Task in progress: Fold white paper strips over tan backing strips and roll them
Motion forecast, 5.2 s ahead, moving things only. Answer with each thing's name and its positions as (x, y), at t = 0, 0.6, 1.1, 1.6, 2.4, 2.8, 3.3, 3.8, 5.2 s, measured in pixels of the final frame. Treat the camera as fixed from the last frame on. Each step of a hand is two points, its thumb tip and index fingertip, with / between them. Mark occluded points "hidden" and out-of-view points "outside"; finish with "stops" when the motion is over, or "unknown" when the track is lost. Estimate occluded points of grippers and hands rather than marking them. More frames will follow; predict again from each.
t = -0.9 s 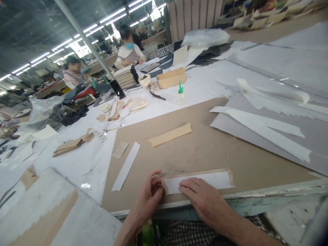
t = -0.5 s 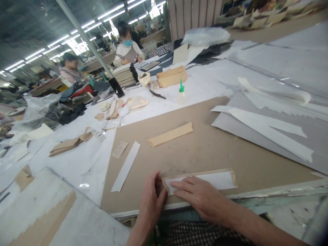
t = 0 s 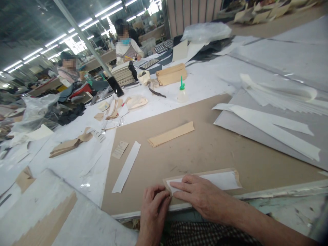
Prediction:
left hand: (168, 198)/(171, 194) (165, 200)/(172, 190) (165, 201)/(174, 190) (169, 205)/(177, 196) (166, 197)/(174, 186) (165, 185)/(167, 183) (166, 183)/(169, 180) (167, 186)/(170, 180) (168, 192)/(174, 185)
right hand: (190, 200)/(174, 197) (190, 200)/(172, 195) (192, 201)/(175, 195) (191, 201)/(173, 191) (186, 197)/(172, 187) (183, 197)/(171, 186) stops

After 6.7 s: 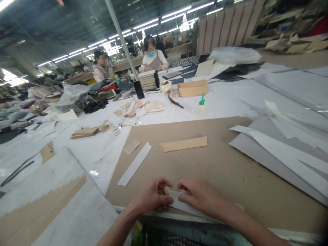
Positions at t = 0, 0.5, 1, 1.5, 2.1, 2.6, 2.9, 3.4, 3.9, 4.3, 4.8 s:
tan strip lined with white paper: (202, 206) (200, 203) (200, 201) (199, 199) (199, 198) (198, 200) (198, 201) (205, 203) (209, 204) (211, 205) (212, 206)
left hand: (175, 202)/(171, 189) (165, 189)/(165, 191) (163, 193)/(165, 194) (161, 204)/(166, 196) (166, 199)/(171, 194) (178, 204)/(182, 192) (181, 202)/(186, 202) (192, 202)/(201, 193) (203, 200)/(212, 194) (206, 207)/(212, 195) (216, 203)/(224, 196)
right hand: (182, 197)/(180, 194) (180, 196)/(177, 192) (179, 192)/(175, 193) (180, 196)/(174, 195) (177, 201)/(174, 198) (192, 199)/(186, 194) (200, 199)/(193, 194) (218, 199)/(210, 194) (222, 197)/(216, 194) (227, 203)/(221, 197) (230, 202)/(229, 199)

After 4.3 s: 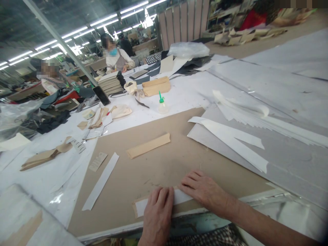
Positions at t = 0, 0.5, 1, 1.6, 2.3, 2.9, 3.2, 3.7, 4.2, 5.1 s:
tan strip lined with white paper: (171, 198) (172, 199) (171, 200) (172, 200) (172, 202) (173, 201) (169, 197) (164, 198) (165, 200) (170, 210)
left hand: (168, 202)/(173, 188) (175, 196)/(181, 186) (182, 195)/(186, 187) (189, 187)/(194, 183) (187, 192)/(193, 184) (190, 195)/(195, 185) (181, 196)/(183, 187) (136, 210)/(139, 198) (143, 211)/(144, 201) (190, 211)/(190, 196)
right hand: (183, 192)/(179, 188) (187, 190)/(186, 187) (194, 188)/(190, 188) (200, 200)/(194, 190) (203, 199)/(195, 189) (204, 197)/(191, 183) (201, 197)/(187, 185) (199, 197)/(187, 184) (201, 196)/(190, 183) (217, 206)/(208, 197)

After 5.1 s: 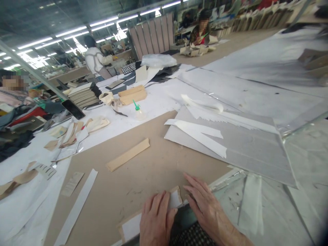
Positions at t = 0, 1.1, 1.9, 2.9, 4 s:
tan strip lined with white paper: (152, 213) (154, 217) outside (172, 236) (171, 236)
left hand: (171, 207)/(169, 193) (172, 199)/(175, 197) (167, 221)/(168, 212) (166, 216)/(172, 209) (175, 221)/(175, 216)
right hand: (191, 195)/(183, 190) (183, 202)/(179, 188) (181, 218)/(179, 200) (178, 214)/(174, 205) (179, 215)/(177, 214)

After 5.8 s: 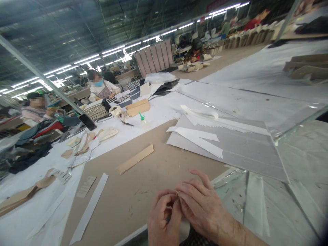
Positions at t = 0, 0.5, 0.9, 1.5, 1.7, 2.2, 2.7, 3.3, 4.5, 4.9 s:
tan strip lined with white paper: (183, 228) (184, 228) (185, 222) (189, 227) (189, 227) (187, 219) (190, 223) (191, 218) stops
left hand: (179, 199)/(182, 201) (180, 199)/(183, 203) (179, 199)/(182, 203) (182, 201)/(185, 204) (183, 200)/(185, 203) (181, 200)/(183, 203) (183, 202)/(187, 201) (186, 198)/(188, 204) stops
right hand: (183, 197)/(175, 198) (187, 196)/(181, 198) (186, 188)/(184, 195) (193, 200)/(183, 198) (192, 200)/(181, 196) (186, 194)/(183, 198) (190, 194)/(186, 198) (190, 192)/(189, 199) (192, 192)/(190, 199) (191, 189)/(191, 199)

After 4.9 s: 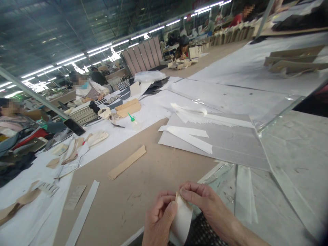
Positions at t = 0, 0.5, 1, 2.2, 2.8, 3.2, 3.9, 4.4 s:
tan strip lined with white paper: (181, 220) (179, 218) (181, 215) (182, 214) (183, 215) (180, 215) (162, 200) (158, 199)
left hand: (177, 200)/(180, 204) (177, 198)/(175, 198) (175, 202)/(180, 194) (180, 193)/(179, 198) (179, 195)/(177, 196) (172, 187)/(176, 191) (158, 193)/(161, 195) (172, 183)/(176, 174)
right hand: (181, 190)/(181, 199) (180, 195)/(179, 202) (183, 191)/(182, 200) (183, 193)/(183, 201) (184, 195)/(181, 199) (183, 187)/(183, 196) (180, 175)/(178, 177) (184, 185)/(177, 180)

